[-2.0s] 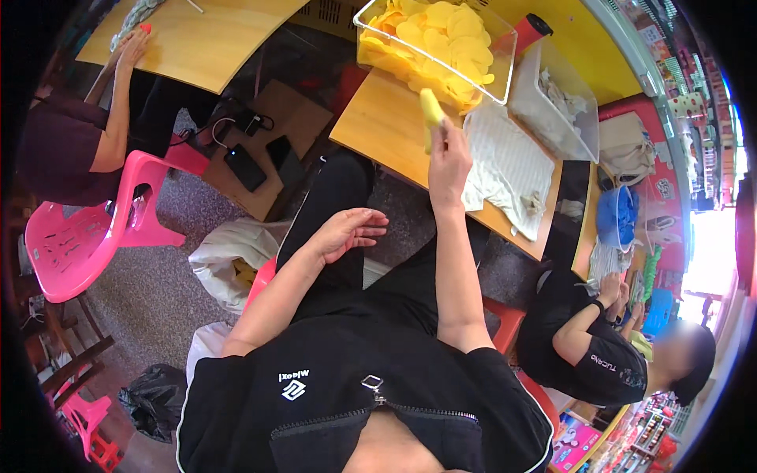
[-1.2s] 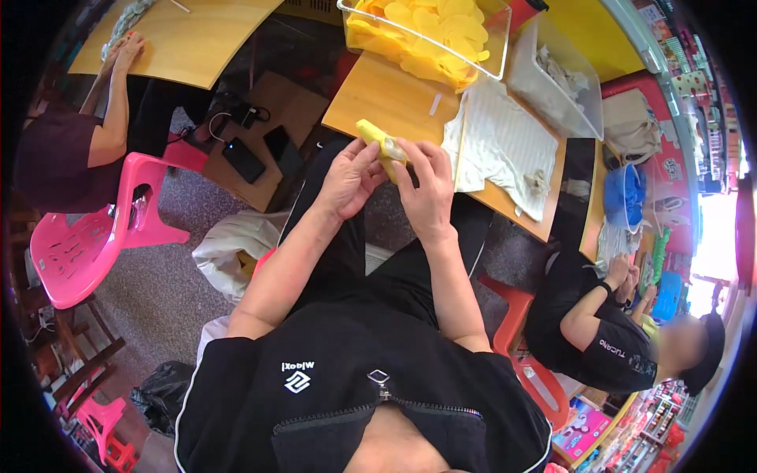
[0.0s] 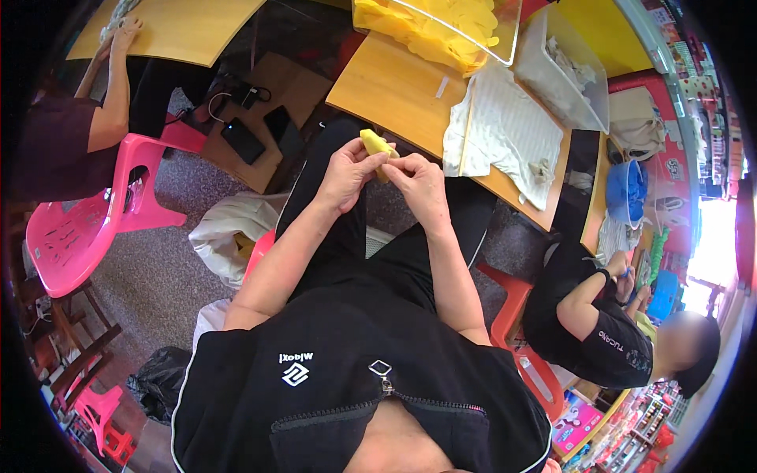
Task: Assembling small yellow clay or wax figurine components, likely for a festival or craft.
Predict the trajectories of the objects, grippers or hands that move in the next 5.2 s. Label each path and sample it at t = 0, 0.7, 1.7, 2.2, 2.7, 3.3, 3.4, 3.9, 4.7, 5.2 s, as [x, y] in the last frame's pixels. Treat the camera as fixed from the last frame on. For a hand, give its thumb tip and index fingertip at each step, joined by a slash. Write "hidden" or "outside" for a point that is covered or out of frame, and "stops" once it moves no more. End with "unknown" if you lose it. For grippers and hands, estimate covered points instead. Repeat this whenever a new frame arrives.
yellow fabric piece: [377, 148] [381, 156] [381, 175] [385, 161] [376, 172] [377, 181] [377, 184] [382, 180] [419, 95] [433, 95]
left hand: [383, 153]/[385, 140] [382, 160]/[387, 151] [380, 151]/[393, 162] [388, 161]/[391, 162] [381, 167]/[388, 163] [380, 173]/[388, 170] [380, 174]/[388, 172] [366, 162]/[377, 157] [347, 167]/[362, 164] [351, 173]/[364, 169]
right hand: [387, 167]/[389, 164] [391, 170]/[395, 168] [405, 190]/[398, 177] [389, 182]/[391, 176] [386, 181]/[382, 178] [384, 186]/[384, 186] [384, 187]/[384, 188] [404, 176]/[409, 170] [434, 111]/[438, 104] [446, 96]/[445, 94]

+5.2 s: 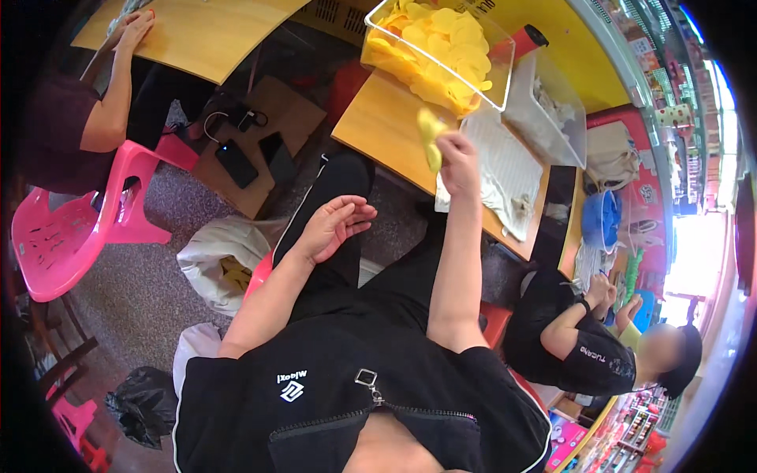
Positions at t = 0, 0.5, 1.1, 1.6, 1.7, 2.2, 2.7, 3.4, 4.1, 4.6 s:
yellow fabric piece: [431, 135] [407, 138] [403, 143] [370, 206] [370, 206] [430, 134] hidden hidden hidden hidden
left hand: [351, 205]/[364, 201] [353, 205]/[365, 201] [366, 199]/[373, 190] [374, 192]/[382, 207] [372, 189]/[384, 205] [345, 190]/[368, 197] [363, 206]/[364, 177] [239, 287]/[234, 284] [216, 263]/[218, 260] [198, 284]/[199, 285]
right hand: [442, 136]/[441, 135] [420, 144]/[422, 143] [415, 144]/[419, 143] [392, 201]/[393, 172] [391, 206]/[390, 185] [423, 137]/[423, 140] [366, 196]/[365, 190] [430, 242]/[425, 235] [463, 157]/[458, 150] [433, 61]/[443, 58]

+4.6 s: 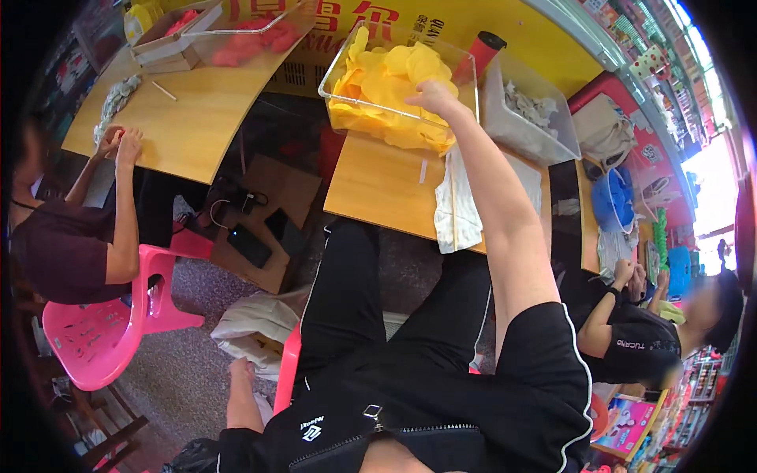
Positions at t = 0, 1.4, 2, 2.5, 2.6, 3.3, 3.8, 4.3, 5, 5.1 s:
yellow fabric piece: hidden [414, 260] [421, 275] [409, 270] [405, 275] [403, 281] [397, 283] [391, 279] [413, 279] [413, 278]
left hand: [243, 353]/[244, 353] [423, 263]/[421, 254] [423, 289]/[418, 271] [411, 287]/[410, 277] [406, 285]/[405, 274] [399, 279]/[407, 263] [401, 279]/[403, 269] [391, 267]/[391, 262] [408, 281]/[414, 273] [406, 277]/[412, 268]
right hand: [410, 102]/[419, 95] [420, 266]/[416, 265] [433, 283]/[432, 281] [419, 288]/[421, 281] [419, 287]/[420, 279] [405, 298]/[410, 296] [401, 301]/[405, 294] [402, 288]/[402, 284] [416, 271]/[411, 267] [421, 270]/[416, 264]

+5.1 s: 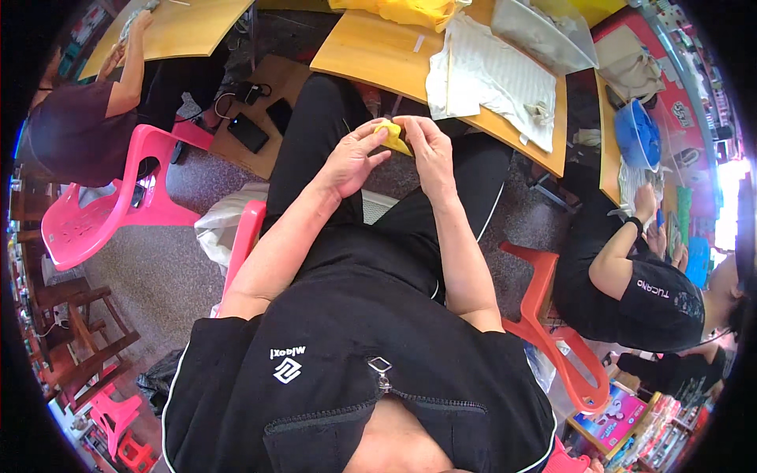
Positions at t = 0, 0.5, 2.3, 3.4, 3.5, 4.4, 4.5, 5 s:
yellow fabric piece: [392, 136] [391, 147] [373, 139] [356, 138] [357, 139] [365, 126] stops
left hand: [382, 131]/[391, 126] [380, 135]/[393, 131] [372, 141]/[377, 137] [366, 133]/[371, 121] [368, 135]/[371, 122] [367, 126]/[377, 130] [365, 124]/[377, 131] [339, 106]/[349, 110]
right hand: [400, 127]/[396, 122] [394, 131]/[389, 132] [357, 153]/[360, 145] [371, 145]/[371, 136] [373, 142]/[375, 136] [386, 138]/[388, 133] [388, 137]/[392, 131] [399, 130]/[395, 130]

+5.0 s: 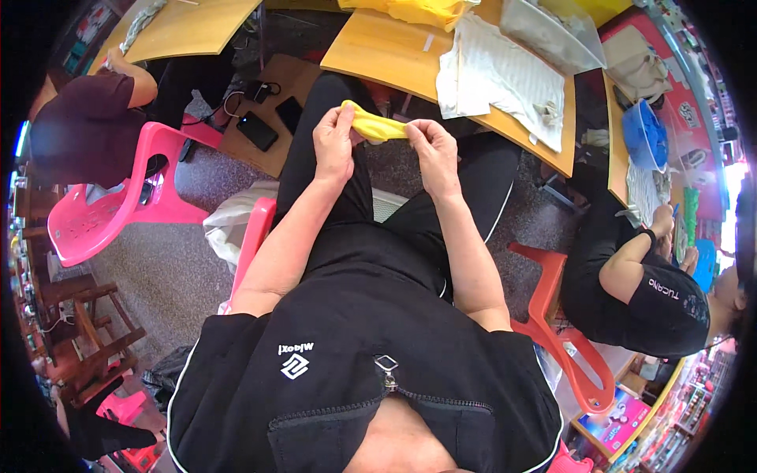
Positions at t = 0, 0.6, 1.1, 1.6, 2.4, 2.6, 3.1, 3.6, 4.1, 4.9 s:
yellow fabric piece: [375, 125] [370, 128] [385, 123] [377, 132] [352, 116] [354, 116] [352, 117] [350, 118] [361, 126] [359, 133]
thin wooden stick: [458, 78] [458, 78] [458, 78] [457, 69] [393, 136] [395, 135] [396, 137] [398, 141] [398, 156] [378, 158]
left hand: [349, 104]/[358, 108] [347, 107]/[350, 112] [363, 116]/[376, 125] [366, 123]/[374, 124] [330, 102]/[350, 103] [331, 102]/[349, 103] [334, 102]/[353, 104] [329, 102]/[349, 105] [346, 107]/[364, 112] [347, 115]/[358, 118]
right hand: [409, 128]/[405, 128] [378, 150]/[392, 120] [396, 131]/[391, 129] [457, 83]/[467, 81] [437, 172]/[434, 164] [438, 174]/[436, 166] [442, 170]/[441, 162] [445, 176]/[443, 167] [435, 179]/[432, 172] [392, 169]/[384, 172]

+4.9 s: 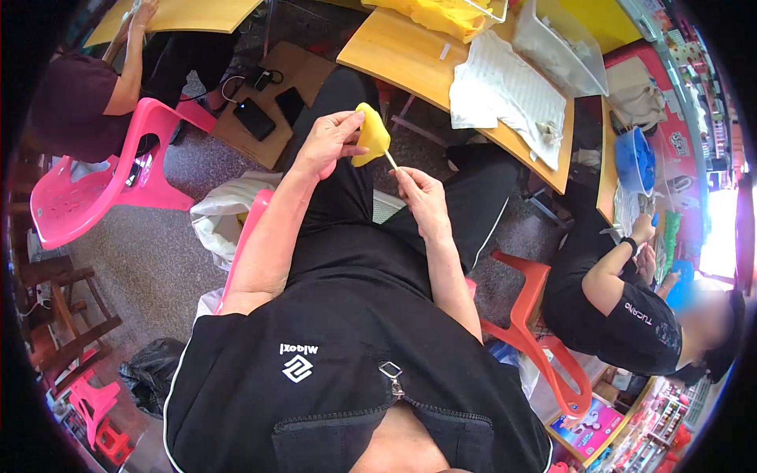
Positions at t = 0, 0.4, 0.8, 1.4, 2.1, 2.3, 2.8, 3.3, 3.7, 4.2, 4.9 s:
yellow fabric piece: [371, 134] [370, 139] [374, 133] [377, 127] [369, 146] [368, 144] [373, 129] [383, 121] [396, 124] [383, 123] [370, 128]
thin wooden stick: [392, 162] [392, 165] [391, 161] [394, 160] [387, 170] [387, 171] [389, 165] [392, 158] [409, 158] [401, 155] [391, 158]
left hand: [361, 114]/[371, 118] [362, 118]/[369, 120] [354, 105]/[370, 110] [361, 105]/[372, 109] [369, 128]/[370, 128] [368, 128]/[370, 128] [358, 110]/[369, 110] [356, 113]/[360, 108] [378, 142]/[380, 134] [364, 118]/[370, 103] [364, 107]/[369, 107]
right hand: [400, 172]/[390, 175] [395, 175]/[387, 176] [395, 170]/[385, 182] [399, 170]/[389, 185] [396, 173]/[387, 188] [393, 175]/[387, 190] [395, 171]/[385, 186] [401, 171]/[393, 178] [405, 168]/[395, 166] [404, 172]/[396, 168] [396, 176]/[386, 174]

